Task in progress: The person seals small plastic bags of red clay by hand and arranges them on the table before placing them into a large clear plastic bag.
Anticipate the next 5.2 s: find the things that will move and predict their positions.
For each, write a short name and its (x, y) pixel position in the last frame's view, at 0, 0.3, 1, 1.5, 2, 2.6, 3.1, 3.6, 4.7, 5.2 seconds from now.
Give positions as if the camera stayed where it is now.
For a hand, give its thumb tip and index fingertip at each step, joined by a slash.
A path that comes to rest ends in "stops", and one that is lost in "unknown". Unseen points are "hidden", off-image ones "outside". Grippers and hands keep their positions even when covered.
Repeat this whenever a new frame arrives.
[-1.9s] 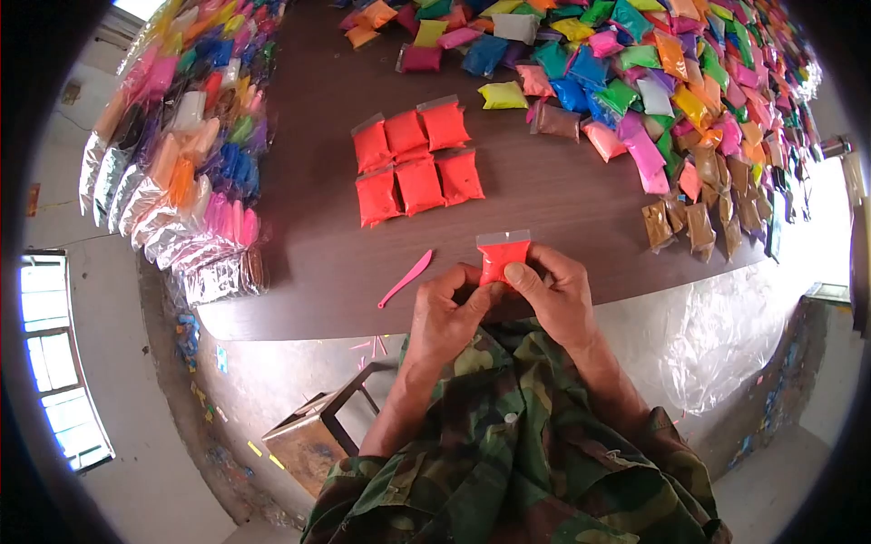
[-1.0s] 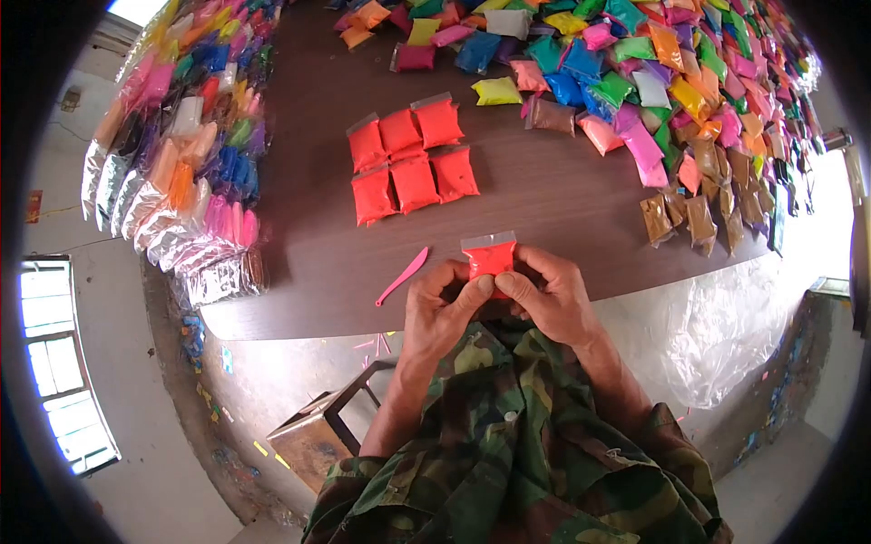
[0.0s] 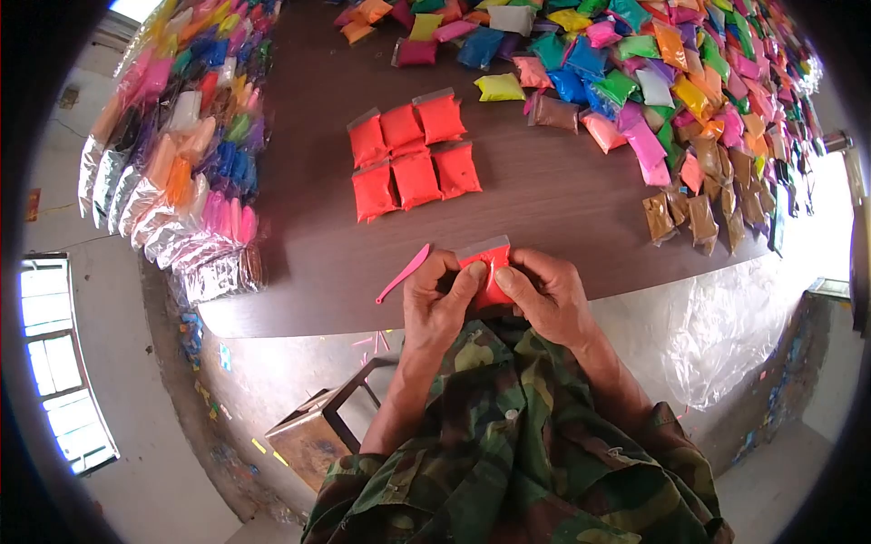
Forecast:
small bag of red clay: (487, 271) (487, 272) (483, 274) (494, 282) (518, 283) (528, 276) (519, 260) (522, 255) (522, 255) (522, 248)
left hand: (478, 269)/(469, 280) (482, 270)/(479, 268) (473, 265)/(469, 271) (483, 272)/(478, 271) (510, 284)/(504, 280) (516, 267)/(506, 264) (512, 263)/(507, 260) (520, 259)/(507, 253) (516, 254)/(508, 252) (519, 251)/(508, 253)
right hand: (501, 274)/(492, 269) (500, 272)/(492, 269) (495, 285)/(501, 279) (498, 287)/(498, 272) (531, 296)/(525, 278) (538, 290)/(539, 274) (538, 271)/(538, 261) (538, 267)/(537, 245) (534, 268)/(532, 245) (540, 263)/(542, 247)

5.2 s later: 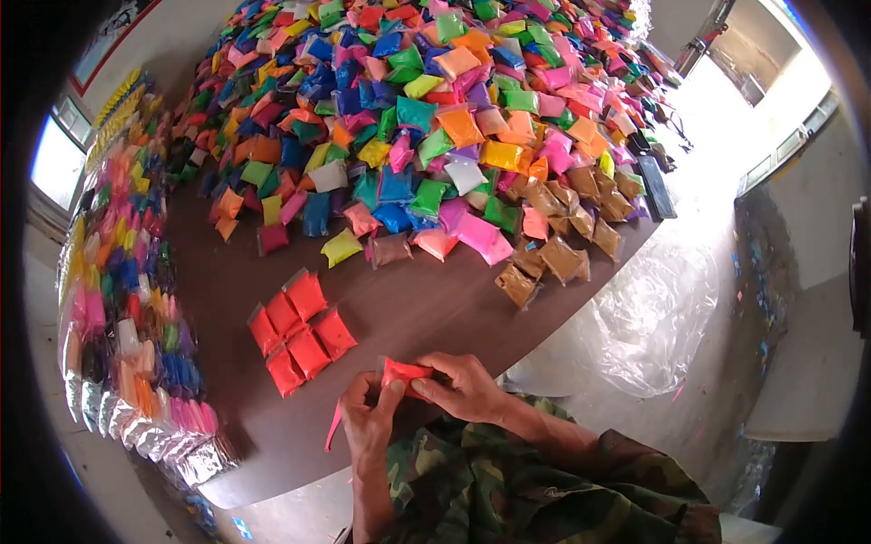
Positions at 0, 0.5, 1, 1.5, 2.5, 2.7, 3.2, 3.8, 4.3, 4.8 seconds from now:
small bag of red clay: (404, 374) (403, 374) (410, 370) (396, 370) (374, 381) (374, 381) (374, 381) (374, 381) (379, 376) (420, 352)
left hand: (397, 381)/(394, 383) (400, 381)/(392, 386) (387, 376)/(390, 377) (385, 379)/(372, 369) (275, 421)/(263, 415) (277, 422)/(265, 417) (271, 423)/(261, 419) (272, 421)/(264, 417) (304, 433)/(290, 428) (339, 427)/(333, 427)
right hand: (414, 384)/(414, 369) (417, 384)/(414, 369) (417, 382)/(415, 365) (424, 381)/(421, 366) (384, 346)/(365, 327) (380, 345)/(363, 326) (366, 351)/(349, 331) (377, 361)/(358, 337) (399, 402)/(383, 386) (443, 370)/(428, 355)

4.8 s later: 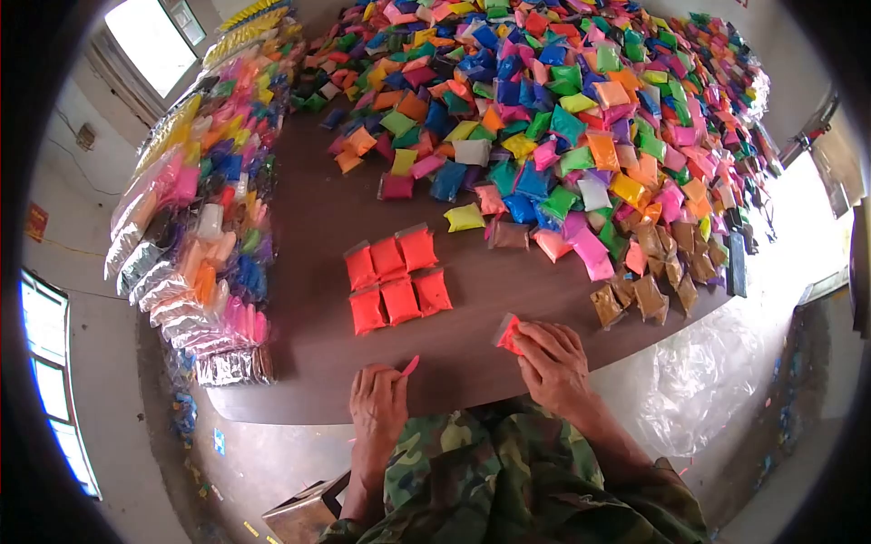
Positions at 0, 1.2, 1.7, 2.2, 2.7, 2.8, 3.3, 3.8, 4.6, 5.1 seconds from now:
small bag of red clay: (512, 335) (518, 327) (523, 324) (516, 328) (515, 335) (514, 335) (521, 337) (530, 333) (522, 338) (519, 338)
pink plastic knife: (408, 369) hidden hidden hidden hidden (497, 330) (506, 327) hidden hidden hidden
left hand: (401, 380)/(397, 378) (505, 337)/(501, 338) (512, 327)/(507, 327) (504, 338)/(498, 339) (495, 342)/(488, 342) (491, 339)/(484, 339) (500, 335)/(494, 336) (523, 332)/(518, 331) (507, 351)/(502, 354) (497, 355)/(490, 360)

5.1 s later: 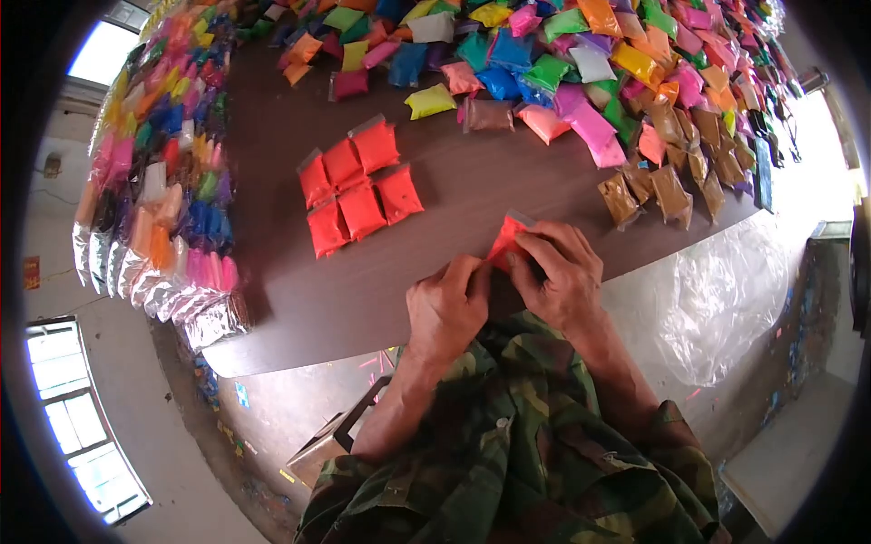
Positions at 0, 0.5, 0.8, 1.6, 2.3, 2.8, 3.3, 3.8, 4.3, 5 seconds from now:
left hand: (483, 266)/(474, 272) (473, 268)/(471, 270) (486, 278)/(483, 282) (486, 275)/(486, 277) (487, 273)/(481, 275) (488, 267)/(481, 273) (480, 260)/(475, 266) (477, 263)/(469, 270) (449, 261)/(442, 267) (495, 275)/(487, 274)

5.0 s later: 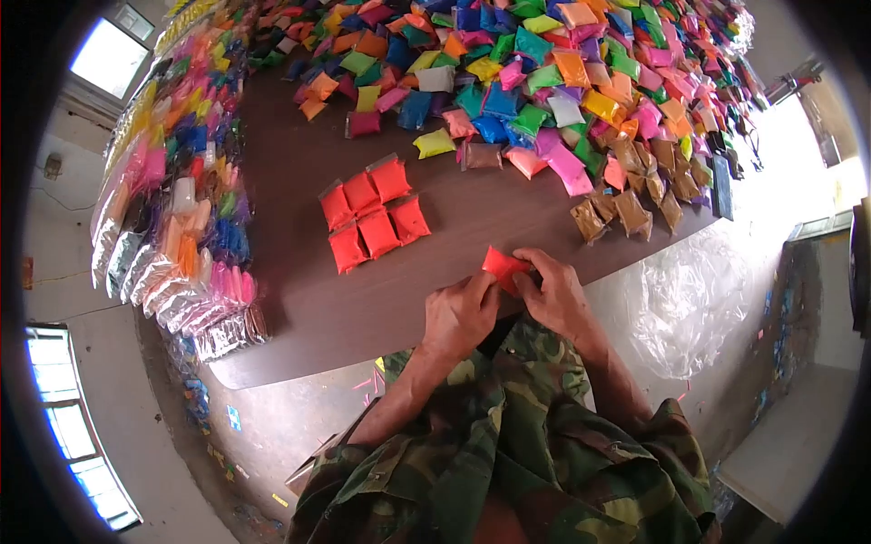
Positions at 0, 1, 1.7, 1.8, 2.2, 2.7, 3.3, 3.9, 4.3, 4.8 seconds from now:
small bag of red clay: (505, 268) (508, 269) (506, 267) (515, 264) (483, 273) (446, 260) (444, 303) (429, 284) (415, 227) (406, 217)
pink plastic knife: hidden hidden (465, 269) (458, 278) (411, 287) (391, 284) (393, 282) (391, 284) (390, 282) (391, 277)
left hand: (491, 282)/(485, 282) (495, 267)/(486, 274) (457, 273)/(451, 278) (452, 285)/(445, 289) (414, 295)/(407, 299) (408, 290)/(402, 292) stops
right hand: (518, 272)/(519, 254) (526, 269)/(525, 259) (529, 266)/(526, 254) (537, 262)/(532, 252) (497, 254)/(495, 261) (445, 239)/(445, 240) (453, 288)/(443, 289) (443, 283)/(435, 268) (422, 229)/(434, 232) (414, 211)/(424, 215)

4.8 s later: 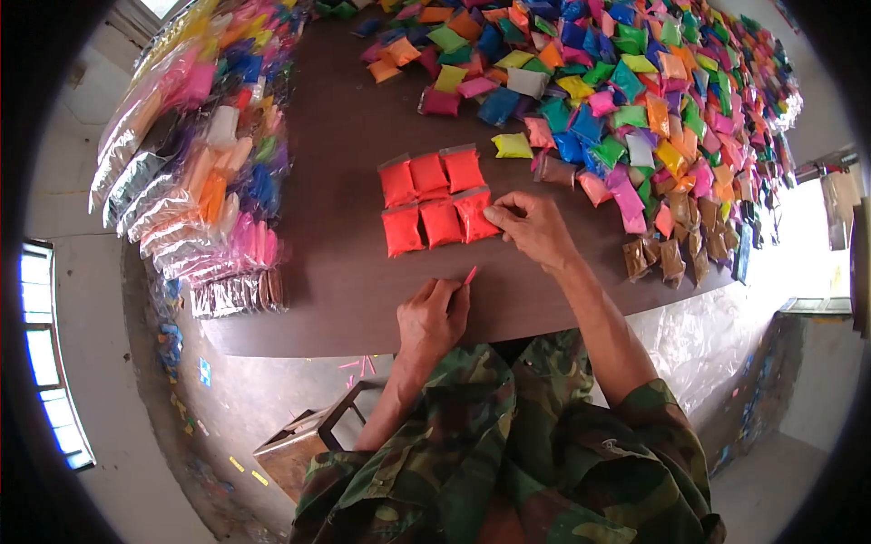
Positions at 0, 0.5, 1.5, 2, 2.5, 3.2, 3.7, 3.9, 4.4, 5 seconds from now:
pink plastic knife: (470, 277) (470, 280) (399, 276) (390, 277) (400, 278) (406, 292) (410, 303) stops
long clear plastic bag: hidden hidden hidden hidden (684, 341) (720, 346) (720, 349) (706, 352) (701, 302) (624, 268)
left hand: (463, 288)/(457, 290) (465, 289)/(462, 287) (400, 286)/(393, 287) (394, 286)/(385, 290) (406, 290)/(392, 291) (568, 314)/(566, 311) (697, 372)/(720, 336) (688, 349)/(701, 340) (689, 291)/(692, 276) (554, 287)/(546, 244)
right hand: (488, 211)/(492, 216) (522, 240)/(521, 246) (692, 313)/(705, 317) (680, 331)/(684, 331) (684, 351)/(684, 347) (737, 341)/(736, 340) (725, 358)/(723, 351) (711, 365)/(716, 356) (650, 336)/(656, 327) (697, 334)/(694, 329)

